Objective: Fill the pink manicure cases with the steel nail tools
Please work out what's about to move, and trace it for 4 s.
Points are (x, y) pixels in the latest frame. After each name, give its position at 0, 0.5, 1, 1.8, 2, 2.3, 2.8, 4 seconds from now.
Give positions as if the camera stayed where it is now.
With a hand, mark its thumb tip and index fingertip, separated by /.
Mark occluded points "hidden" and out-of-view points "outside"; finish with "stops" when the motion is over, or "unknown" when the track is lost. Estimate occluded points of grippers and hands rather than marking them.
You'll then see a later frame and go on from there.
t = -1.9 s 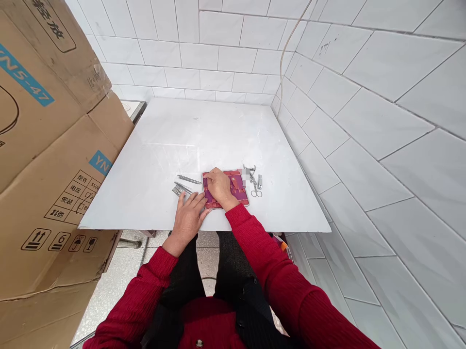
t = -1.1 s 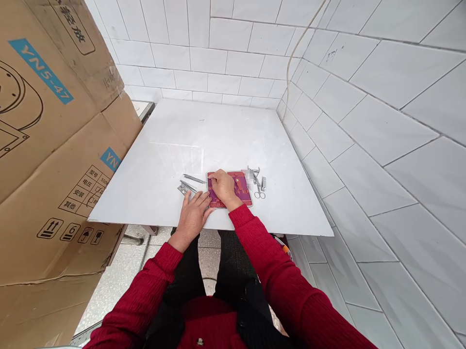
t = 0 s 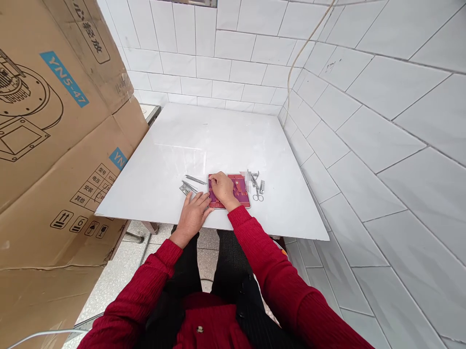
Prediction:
right hand: (214, 179)/(209, 180) (214, 179)/(209, 180) (214, 179)/(209, 179) (194, 187)/(193, 191) (195, 186)/(193, 189) (197, 182)/(195, 185) (189, 190)/(187, 185) (205, 176)/(205, 176)

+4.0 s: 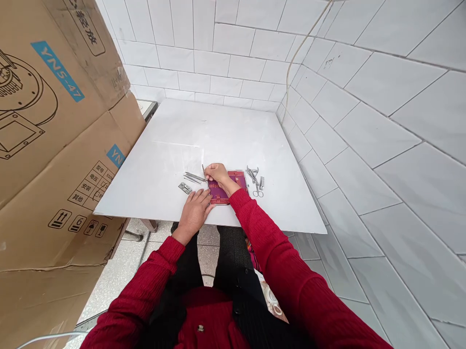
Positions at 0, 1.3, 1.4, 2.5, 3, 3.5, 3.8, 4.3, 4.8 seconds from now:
thin steel nail pick: (204, 172) (213, 176) (213, 176) (211, 179) (212, 181) hidden hidden hidden hidden
right hand: (206, 173)/(206, 173) (217, 172)/(212, 166) (216, 171)/(211, 167) (217, 176)/(211, 177) (216, 178)/(211, 178) (204, 177)/(201, 180) (194, 179)/(195, 183) stops

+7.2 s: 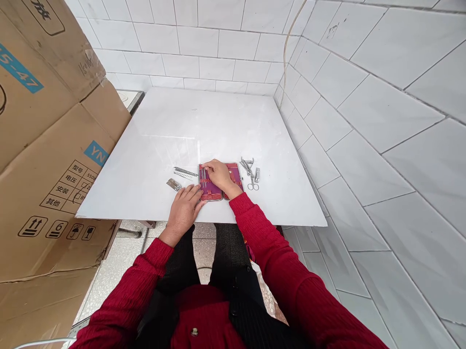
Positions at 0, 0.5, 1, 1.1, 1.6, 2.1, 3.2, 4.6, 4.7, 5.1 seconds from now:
right hand: (208, 167)/(200, 168) (208, 169)/(199, 170) (209, 171)/(198, 169) (209, 171)/(198, 170) (208, 170)/(199, 171) (208, 168)/(200, 168) (191, 171)/(190, 176) (187, 172)/(187, 176) stops

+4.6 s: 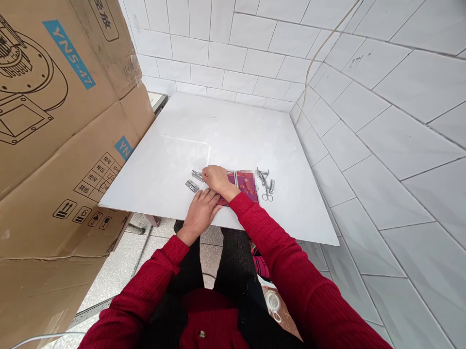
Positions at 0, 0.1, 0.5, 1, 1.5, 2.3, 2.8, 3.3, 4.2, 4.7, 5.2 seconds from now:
flat steel nail file: (199, 174) (199, 173) (197, 174) (196, 174) (198, 175) (197, 173) (196, 172) (195, 172) (194, 172) (212, 165) (224, 170)
right hand: (206, 174)/(205, 178) (206, 174)/(204, 177) (203, 175)/(202, 179) (203, 176)/(201, 179) (207, 173)/(204, 175) (197, 183)/(195, 183) (202, 178)/(201, 179) (199, 182)/(199, 181) (200, 181)/(199, 182) (214, 167)/(212, 170) (226, 170)/(225, 161)

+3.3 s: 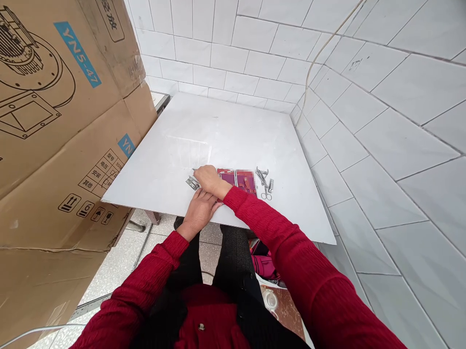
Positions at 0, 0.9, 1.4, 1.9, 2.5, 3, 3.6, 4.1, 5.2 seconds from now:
flat steel nail file: (195, 171) (195, 171) (213, 164) (225, 169) (225, 174) (224, 174) (224, 176) (224, 178) (224, 180)
right hand: (199, 180)/(199, 179) (201, 179)/(200, 180) (214, 166)/(212, 169) (226, 169)/(225, 160) (226, 169)/(223, 165) (226, 167)/(224, 164) (231, 170)/(221, 171) (231, 174)/(221, 172) (225, 187)/(224, 181)

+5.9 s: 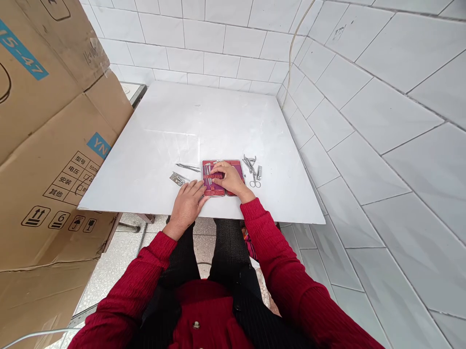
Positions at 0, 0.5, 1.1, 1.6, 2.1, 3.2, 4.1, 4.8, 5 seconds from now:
short steel nail tool: (181, 176) (181, 176) hidden hidden hidden (214, 165) (213, 170) (210, 171) hidden
right hand: (212, 180)/(209, 175) (214, 179)/(210, 175) (185, 176)/(187, 180) (187, 177)/(186, 177) (189, 174)/(186, 173) (215, 166)/(211, 151) (216, 164)/(209, 165) (210, 166)/(205, 166) (193, 171)/(193, 174)

